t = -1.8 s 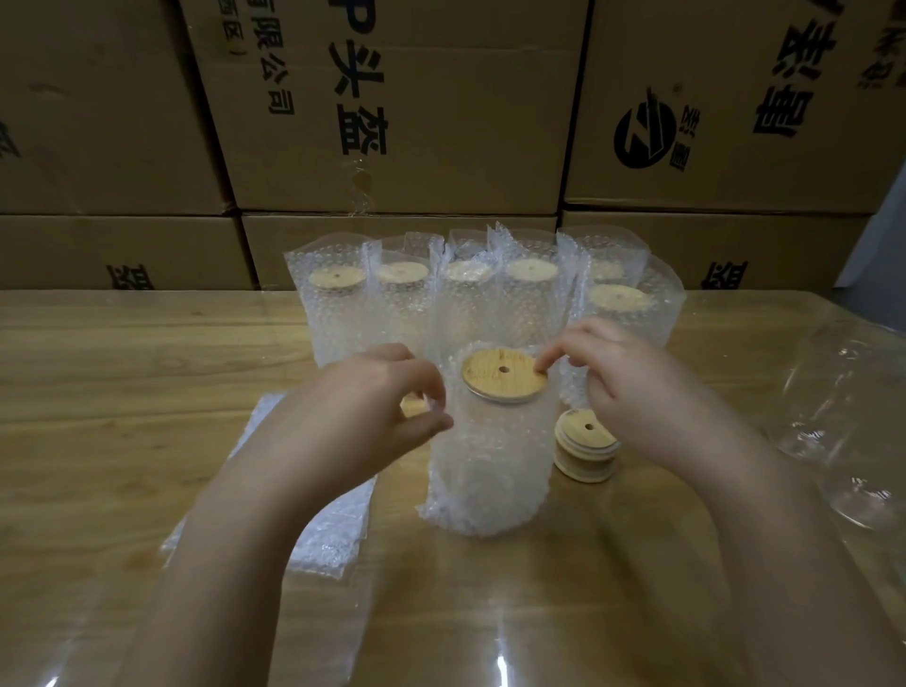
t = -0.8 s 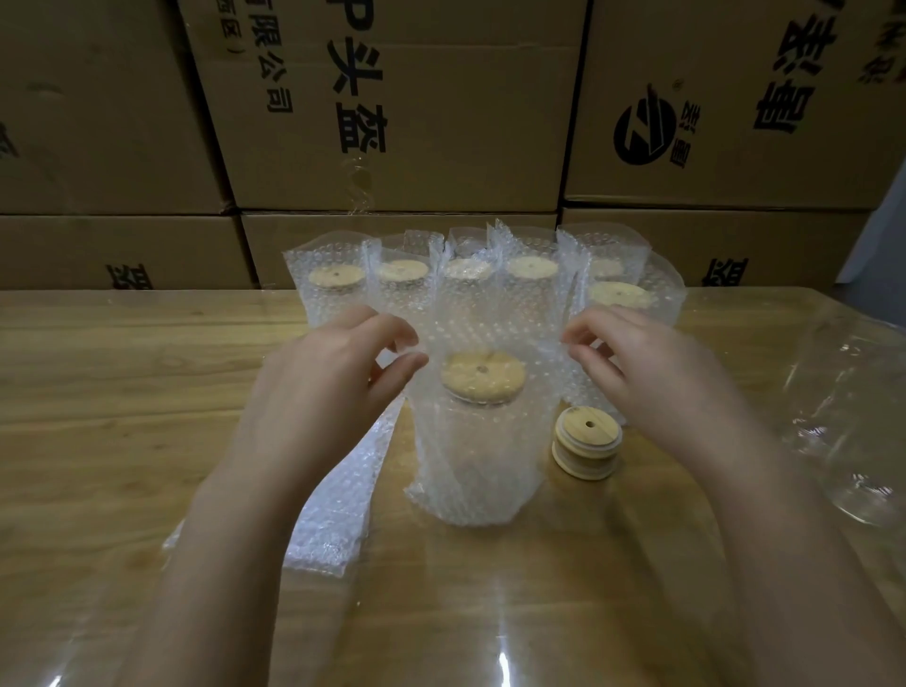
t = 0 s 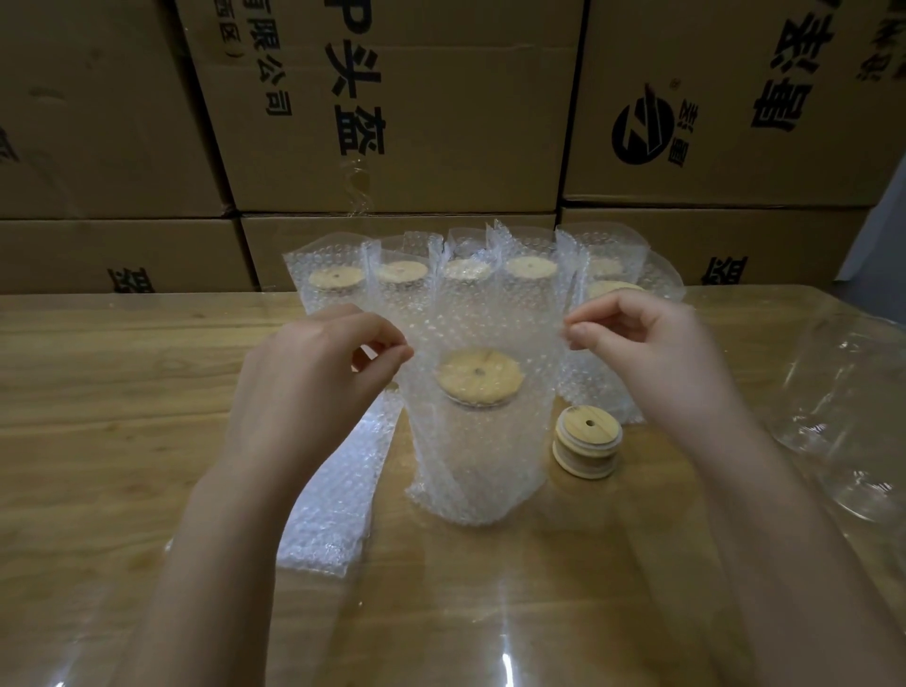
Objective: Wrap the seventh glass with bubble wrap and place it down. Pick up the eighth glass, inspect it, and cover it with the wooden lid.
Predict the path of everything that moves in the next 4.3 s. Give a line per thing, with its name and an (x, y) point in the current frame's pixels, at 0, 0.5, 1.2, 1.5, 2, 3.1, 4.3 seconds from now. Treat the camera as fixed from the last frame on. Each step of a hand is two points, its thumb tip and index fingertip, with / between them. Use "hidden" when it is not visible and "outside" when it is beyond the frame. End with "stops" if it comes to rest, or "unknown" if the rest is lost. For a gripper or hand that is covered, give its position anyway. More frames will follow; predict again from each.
glass jar with wooden lid: (478, 433) (485, 433) (479, 383) (515, 350) (547, 345) (541, 350) (541, 350)
bubble wrap pouch: (478, 418) (490, 424) (499, 373) (529, 331) (556, 330) (547, 341) (547, 341)
left hand: (408, 345)/(405, 350) (387, 356)/(383, 337) (520, 440)/(437, 363) (545, 388)/(478, 337) (563, 385)/(509, 329) (480, 479)/(494, 478) (480, 503)/(496, 510)
right hand: (567, 326)/(562, 322) (542, 361)/(527, 367) (542, 456)/(535, 459) (524, 455)/(519, 480) (517, 456)/(519, 486) (515, 462)/(509, 487) outside

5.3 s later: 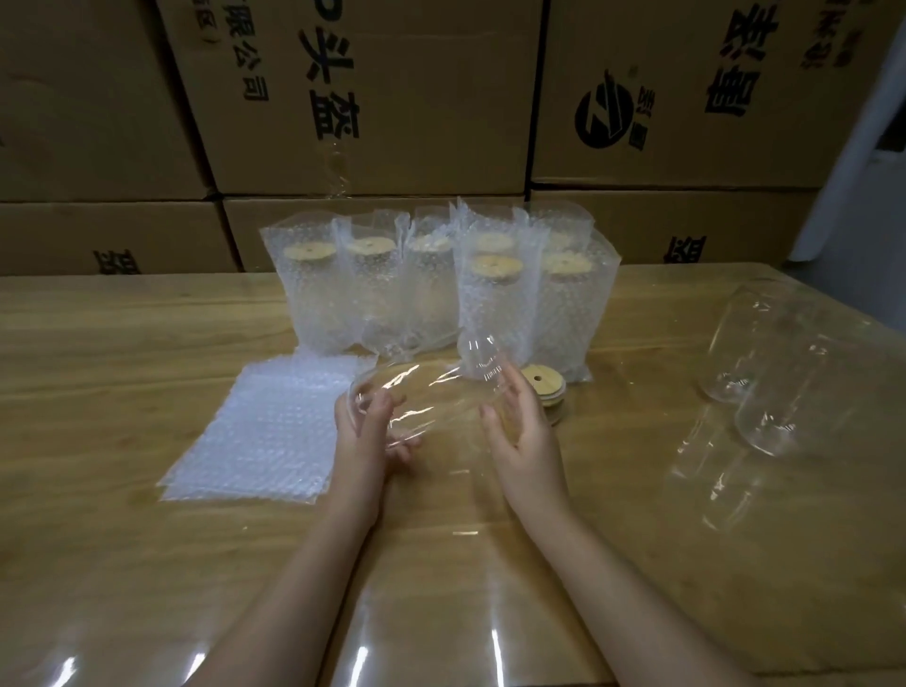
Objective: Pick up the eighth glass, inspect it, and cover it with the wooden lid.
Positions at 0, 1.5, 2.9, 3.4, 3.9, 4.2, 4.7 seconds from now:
clear glass jar: (432, 392) (437, 404) (443, 417) (440, 427) (439, 430) (438, 435) (474, 425)
left hand: (386, 387)/(380, 376) (375, 385)/(373, 359) (404, 409)/(390, 369) (387, 403)/(393, 388) (387, 393)/(400, 378) (387, 400)/(400, 388) (410, 397)/(447, 403)
right hand: (483, 406)/(499, 358) (498, 394)/(467, 419) (508, 382)/(493, 371) (464, 439)/(477, 371) (494, 400)/(485, 402) (484, 403)/(477, 411) (499, 401)/(533, 350)

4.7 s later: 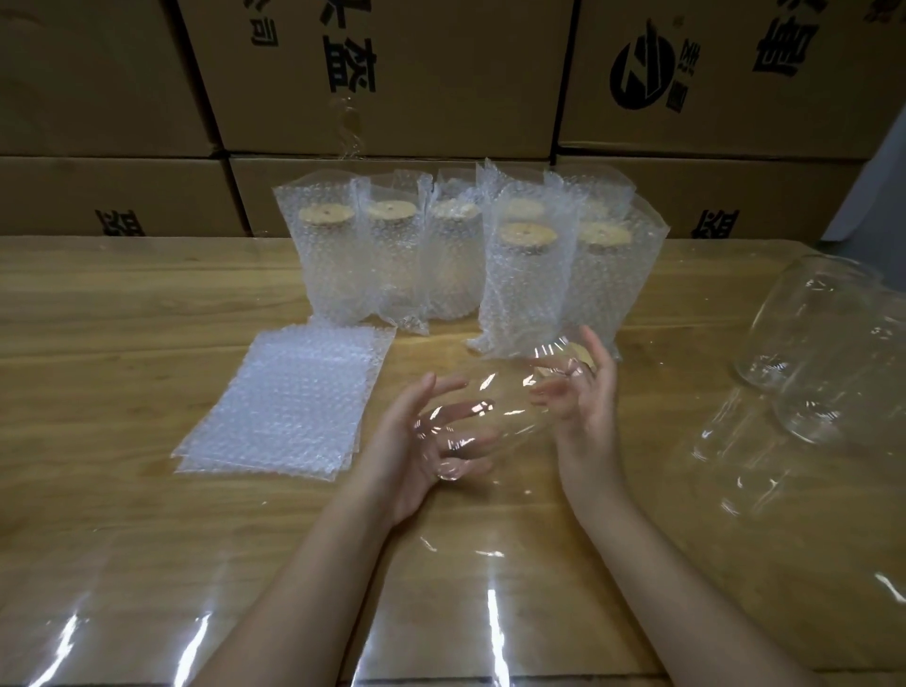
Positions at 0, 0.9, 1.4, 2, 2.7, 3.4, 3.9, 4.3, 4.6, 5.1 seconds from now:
clear glass jar: (503, 404) (495, 402) (430, 372) (493, 406) (461, 380) (514, 403) (504, 456) (489, 408) (476, 405) (483, 408)
left hand: (439, 373)/(475, 380) (509, 406)/(483, 334) (422, 357)/(387, 321) (475, 375)/(453, 335) (487, 377)/(416, 327) (535, 429)/(487, 330) (497, 405)/(522, 386) (433, 368)/(436, 363) (448, 391)/(442, 350) (431, 364)/(442, 365)
right hand: (544, 381)/(572, 326) (501, 399)/(536, 341) (446, 438)/(426, 384) (525, 369)/(527, 320) (480, 405)/(491, 349) (557, 363)/(510, 345) (556, 355)/(514, 356) (563, 366)/(540, 352) (550, 362)/(519, 358) (546, 372)/(539, 333)

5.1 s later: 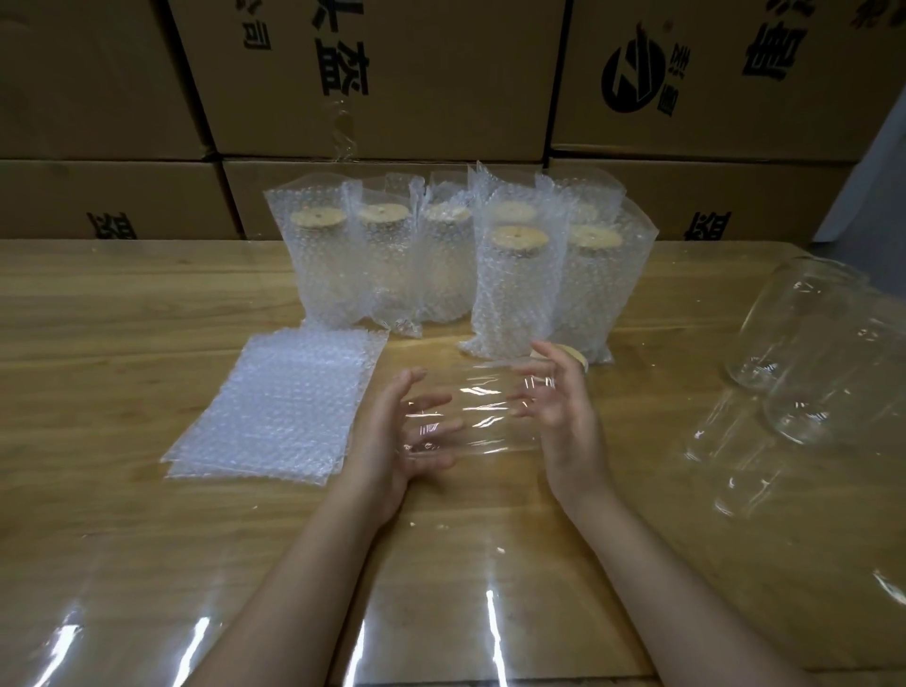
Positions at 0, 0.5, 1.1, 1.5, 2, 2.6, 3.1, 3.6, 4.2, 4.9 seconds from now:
clear glass jar: (474, 411) (435, 378) (430, 379) (455, 392) (461, 395) (449, 400) (484, 387) (491, 399) (492, 407) (483, 400)
round wooden lid: (571, 356) (555, 365) (569, 364) (548, 361) (540, 373) (525, 373) (554, 348) (495, 325) (493, 334) (478, 328)
left hand: (422, 368)/(434, 368) (366, 362)/(402, 365) (362, 362)/(396, 365) (384, 363)/(403, 358) (392, 368)/(416, 363) (384, 365)/(406, 366) (402, 372)/(440, 377) (491, 361)/(463, 302) (540, 345)/(527, 306) (424, 317)/(469, 304)
right hand: (536, 376)/(529, 337) (546, 409)/(544, 360) (575, 382)/(574, 356) (554, 365)/(559, 340) (550, 373)/(540, 333) (520, 386)/(520, 333) (449, 424)/(495, 361) (457, 417)/(514, 336) (446, 427)/(508, 339) (451, 428)/(501, 347)

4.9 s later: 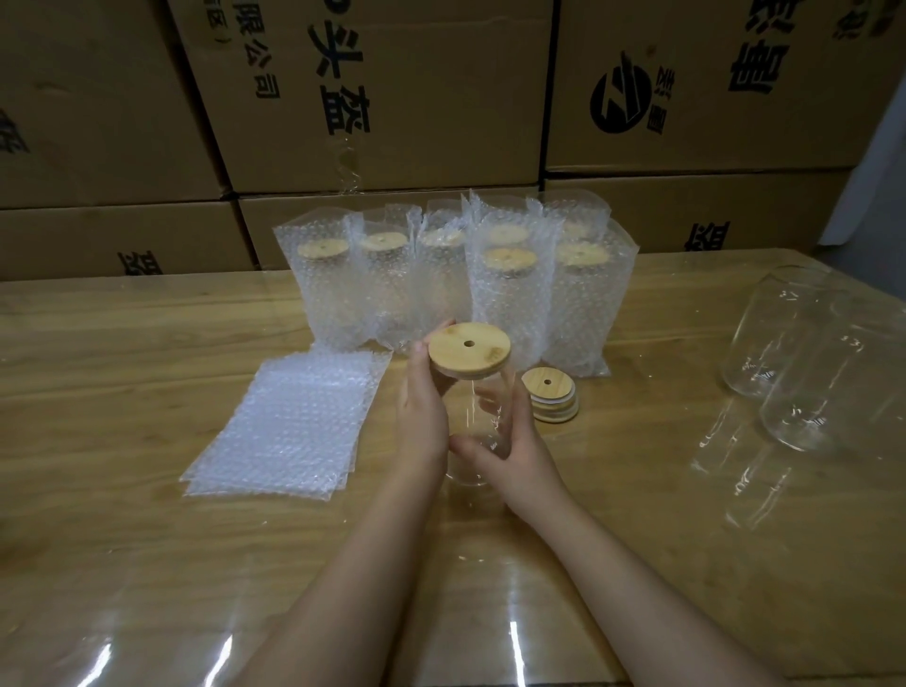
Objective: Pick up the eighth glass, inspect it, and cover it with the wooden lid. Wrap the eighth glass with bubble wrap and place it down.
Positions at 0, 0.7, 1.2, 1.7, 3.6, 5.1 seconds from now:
bubble wrap pouch: (290, 422) (279, 405) (366, 279) (352, 307) (398, 279) (393, 334)
left hand: (417, 339)/(459, 324) (322, 411)/(328, 424) (276, 247)/(302, 246) (248, 224)/(286, 213) (191, 253)/(245, 289) (409, 324)/(422, 308)
right hand: (445, 443)/(492, 364) (445, 444)/(488, 363) (495, 334)/(523, 267) (417, 306)/(424, 245) (544, 251)/(531, 247) (388, 317)/(391, 251)

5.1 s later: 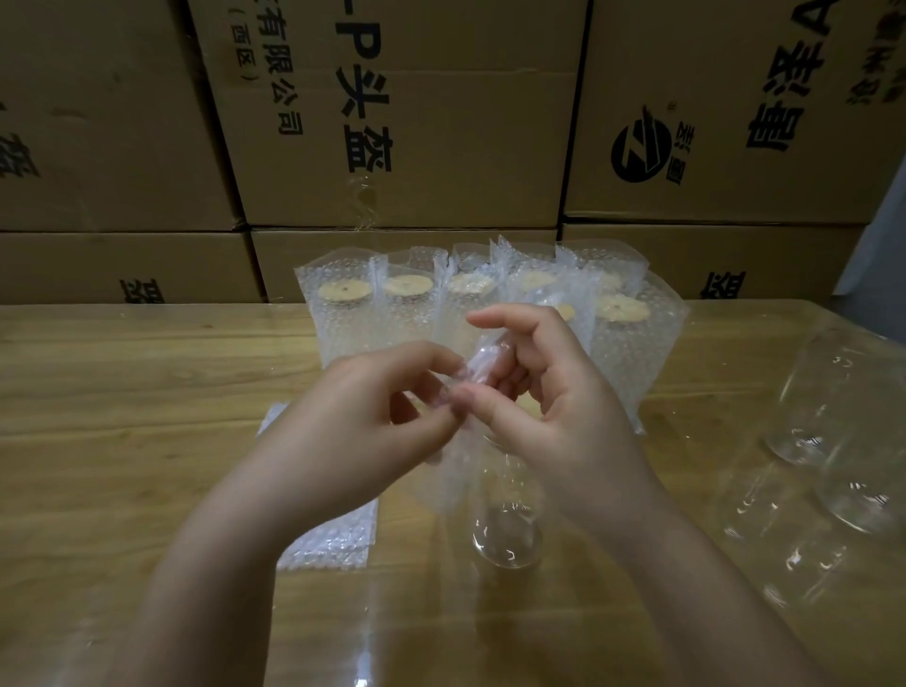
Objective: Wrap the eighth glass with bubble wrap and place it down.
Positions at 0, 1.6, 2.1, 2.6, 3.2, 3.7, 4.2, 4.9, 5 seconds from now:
clear glass jar: (507, 503) (507, 503) (507, 503) (516, 495) (517, 491) (583, 238) (512, 341) (475, 442) (469, 448)
round wooden lid: (519, 420) (519, 420) (519, 420) (523, 417) (528, 415) (757, 216) (590, 297) (494, 381) (486, 387)
bubble wrap pouch: (460, 418) hidden (449, 393) (433, 386) (427, 400) (434, 385) (454, 391) (453, 463) (447, 468)

